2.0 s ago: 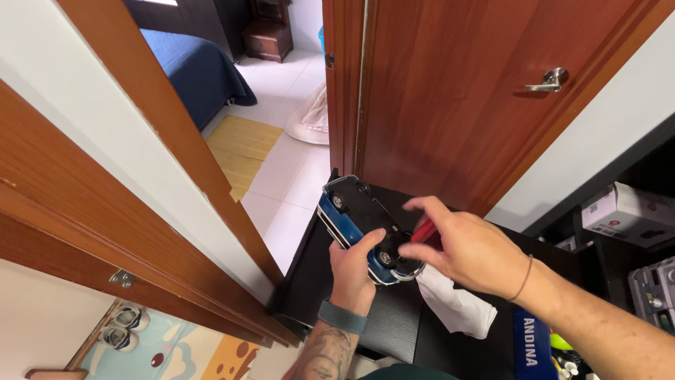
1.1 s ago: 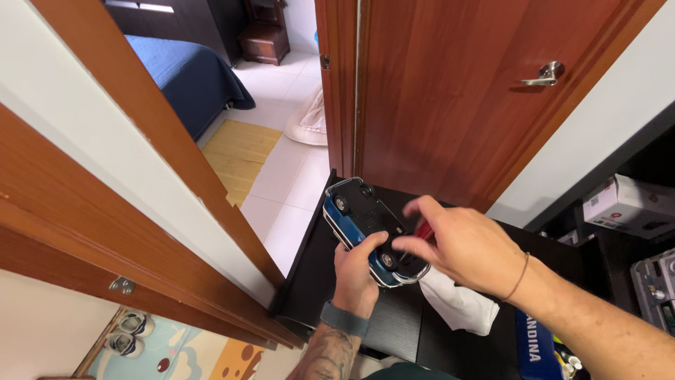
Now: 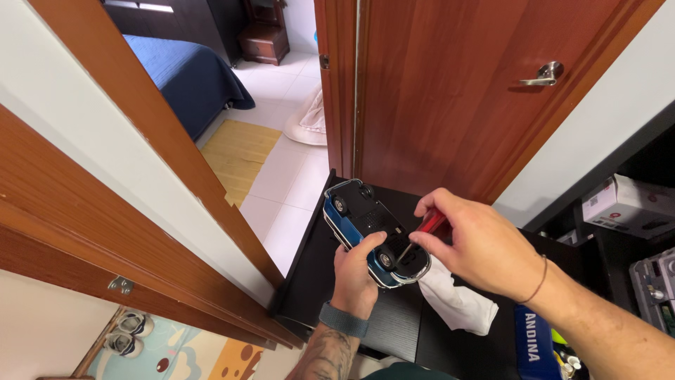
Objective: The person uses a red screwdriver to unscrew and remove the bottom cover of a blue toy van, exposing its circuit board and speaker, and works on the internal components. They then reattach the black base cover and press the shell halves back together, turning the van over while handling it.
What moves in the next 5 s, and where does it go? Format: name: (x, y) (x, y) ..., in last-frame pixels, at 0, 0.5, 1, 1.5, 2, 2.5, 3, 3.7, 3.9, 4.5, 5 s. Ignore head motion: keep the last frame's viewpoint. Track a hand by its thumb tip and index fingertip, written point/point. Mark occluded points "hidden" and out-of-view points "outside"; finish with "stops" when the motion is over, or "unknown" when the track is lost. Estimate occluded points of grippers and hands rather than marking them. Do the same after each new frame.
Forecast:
blue toy van body: (351, 234) (349, 234) (351, 233) (354, 233) (349, 235) (347, 236) (346, 235) (347, 237) (348, 236) (349, 239) (338, 285)
black van base cover: (376, 226) (373, 225) (376, 226) (377, 226) (374, 227) (371, 228) (369, 226) (370, 229) (371, 228) (373, 232) (353, 282)
red screwdriver: (425, 229) (435, 225) (440, 226) (418, 252) (420, 256) (421, 252) (427, 244) (419, 245) (421, 248) (463, 215) (398, 305)
left hand: (381, 234)/(375, 227) (379, 233)/(374, 224) (377, 233)/(380, 221) (383, 236)/(384, 227) (383, 238)/(364, 223) (380, 239)/(359, 225) (377, 239)/(355, 224) (379, 238)/(364, 225) (380, 240)/(365, 226) (373, 242)/(372, 229) (346, 286)/(345, 277)
right hand: (413, 240)/(420, 213) (426, 229)/(435, 206) (434, 230)/(444, 217) (413, 263)/(411, 236) (418, 265)/(424, 252) (408, 263)/(410, 246) (412, 255)/(420, 220) (408, 263)/(410, 240) (419, 253)/(432, 249) (474, 200)/(464, 204) (381, 314)/(385, 298)

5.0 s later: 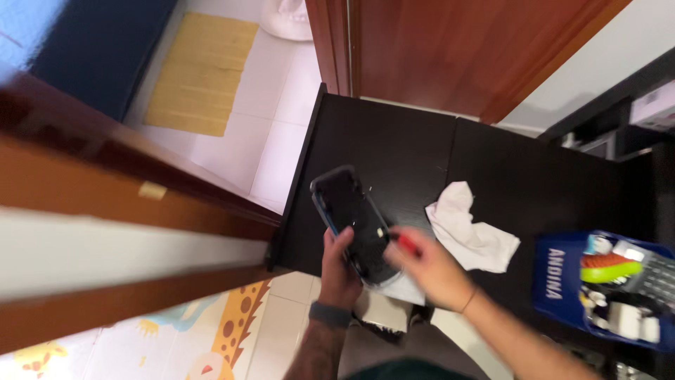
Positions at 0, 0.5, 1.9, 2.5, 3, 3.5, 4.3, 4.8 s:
blue toy van body: (340, 229) (325, 232) (313, 239) (319, 250) (336, 205) (363, 203) (349, 174) (306, 190)
black van base cover: (356, 225) (343, 223) (331, 231) (339, 243) (362, 200) (378, 200) (361, 171) (316, 185)
red screwdriver: (407, 245) (377, 246) (420, 196) (411, 239) (420, 232) (564, 233) (544, 208) (490, 209)
left hand: (348, 231)/(347, 218) (335, 235)/(332, 223) (314, 231)/(321, 225) (307, 240)/(326, 232) (331, 201)/(333, 175) (384, 229)/(377, 175) (373, 202)/(358, 145) (339, 216)/(295, 161)
right hand: (389, 257)/(392, 236) (351, 262)/(354, 233) (400, 180)/(398, 171) (395, 233)/(386, 234) (391, 247)/(389, 213) (650, 183)/(559, 221) (602, 179)/(546, 198) (523, 180)/(486, 200)

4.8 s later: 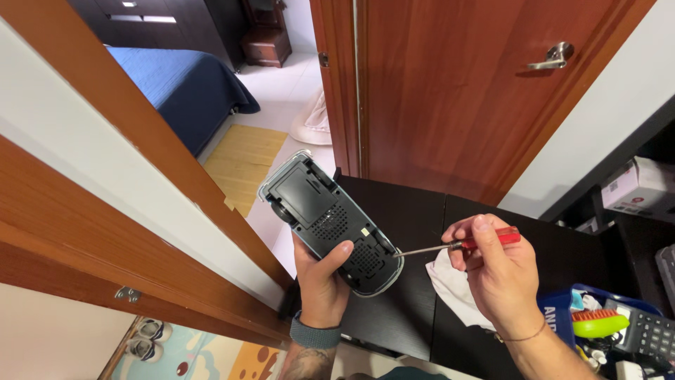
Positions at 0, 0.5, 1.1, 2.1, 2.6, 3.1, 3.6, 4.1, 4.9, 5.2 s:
blue toy van body: (325, 226) (326, 232) (338, 234) (379, 276) (381, 277) (397, 304) (395, 304) stops
black van base cover: (332, 223) (332, 229) (347, 230) (402, 264) (402, 265) (425, 312) (423, 312) (421, 312) (420, 314) (417, 309)
red screwdriver: (466, 243) (474, 250) (461, 261) (443, 291) (446, 292) (423, 259) (424, 264) (422, 264) (426, 264) (426, 258)
left hand: (349, 245)/(318, 207) (346, 250)/(324, 216) (351, 244)/(343, 216) (386, 275)/(384, 258) (388, 278)/(385, 260) (389, 291)/(391, 273) (392, 294)/(391, 275) (387, 292)/(386, 277) (388, 290)/(388, 277) (387, 287)/(385, 271)
right hand: (485, 217)/(463, 236) (492, 227)/(471, 244) (425, 256)/(420, 246) (407, 314)/(428, 278) (408, 315)/(424, 282) (390, 276)/(415, 248) (389, 284)/(411, 264) (387, 281)/(410, 264) (393, 278)/(411, 265) (393, 274)/(407, 264)

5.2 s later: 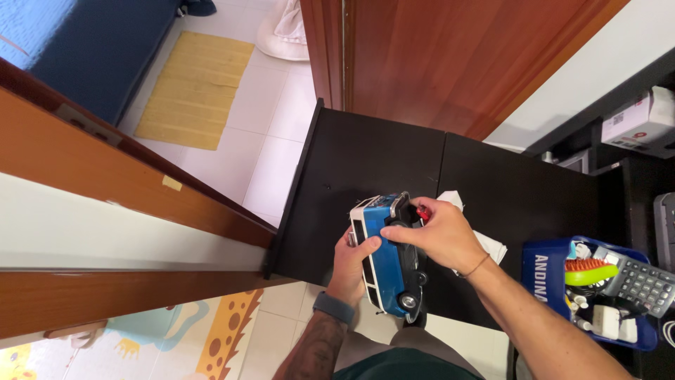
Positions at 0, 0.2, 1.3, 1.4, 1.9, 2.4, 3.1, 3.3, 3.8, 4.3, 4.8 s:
blue toy van body: (382, 259) (387, 240) (377, 205) (375, 207) (386, 224) (384, 244) (389, 254) (389, 254) (385, 254) (384, 261) (370, 266)
black van base cover: (409, 264) (415, 243) (408, 198) (405, 200) (418, 218) (417, 246) (422, 265) (423, 267) (419, 264) (419, 260) (406, 268)
red screwdriver: (423, 213) (436, 200) (439, 229) (437, 231) (442, 215) (436, 216) (428, 221) (427, 222) (427, 219) (438, 213) (429, 231)
left hand: (378, 240)/(375, 222) (393, 263)/(392, 233) (391, 234)/(389, 208) (388, 236)/(386, 211) (395, 250)/(393, 219) (385, 236)/(382, 208) (392, 256)/(388, 222) (391, 257)/(389, 225) (387, 254)/(389, 224) (385, 246)/(386, 226) (367, 248)/(370, 244)
right hand: (386, 232)/(401, 217) (399, 211)/(414, 205) (404, 247)/(425, 230) (402, 247)/(426, 232) (401, 226)/(421, 204) (396, 237)/(416, 196) (389, 238)/(406, 204) (387, 238)/(407, 206) (385, 235)/(414, 199) (402, 221)/(410, 212) (404, 232)/(404, 230)

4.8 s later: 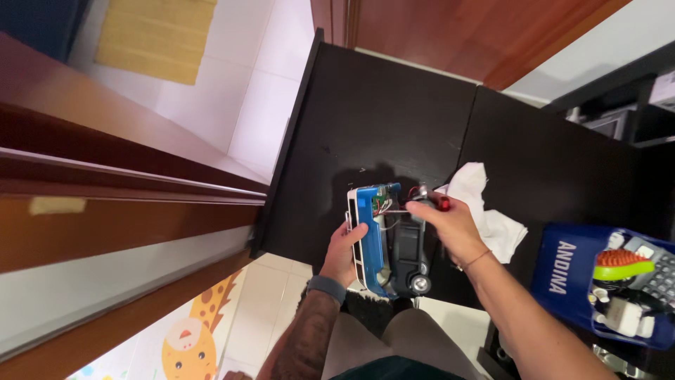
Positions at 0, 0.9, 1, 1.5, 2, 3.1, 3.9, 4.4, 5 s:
black van base cover: (410, 245) (421, 247) (427, 248) (432, 251) (433, 254) (418, 238) (410, 235) (419, 238) (421, 232)
red screwdriver: (441, 205) (411, 215) (409, 222) hidden hidden hidden (435, 241) (441, 244) (445, 239)
left hand: (368, 220)/(372, 213) (371, 222)/(368, 205) (366, 221)/(370, 208) (355, 218)/(373, 216) (349, 215)/(379, 217) (372, 234)/(365, 217) (357, 228)/(356, 213) (376, 229)/(364, 219) (377, 231)/(355, 225)
right hand: (413, 205)/(412, 200) (430, 196)/(414, 196) (437, 194)/(411, 198) (440, 192)/(408, 204) (434, 193)/(408, 208) (423, 190)/(414, 204) (404, 243)/(414, 235) (412, 241)/(426, 244) (418, 237)/(439, 239)

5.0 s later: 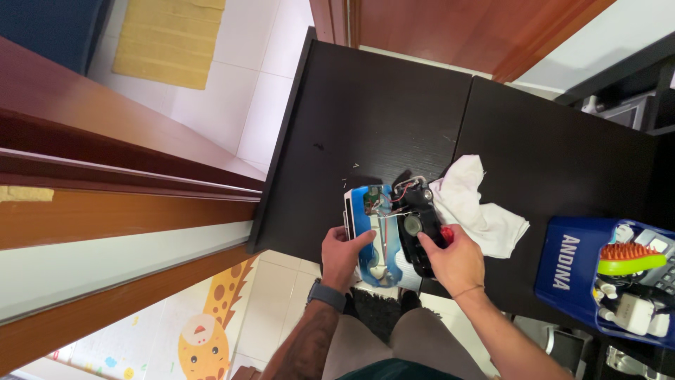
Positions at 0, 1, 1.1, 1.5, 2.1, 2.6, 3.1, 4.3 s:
black van base cover: (420, 227) (418, 223) (418, 223) (418, 223) (418, 223) (418, 223) (423, 217) (401, 224)
red screwdriver: (446, 234) (462, 223) (462, 226) (462, 218) (465, 215) (451, 228) (460, 229) (448, 231)
left hand: (375, 226)/(355, 221) (378, 220)/(358, 211) (378, 218)/(358, 212) (378, 217)/(362, 210) (387, 215)/(367, 214) (386, 229)/(350, 223) (443, 263)/(433, 244) (400, 255)/(388, 243)
right hand: (418, 232)/(441, 234) (471, 207)/(465, 209) (453, 207)/(456, 204) (451, 202)/(465, 197) (470, 195)/(463, 196) (437, 211)/(440, 212) (439, 214)/(441, 212) (432, 219)/(431, 217)

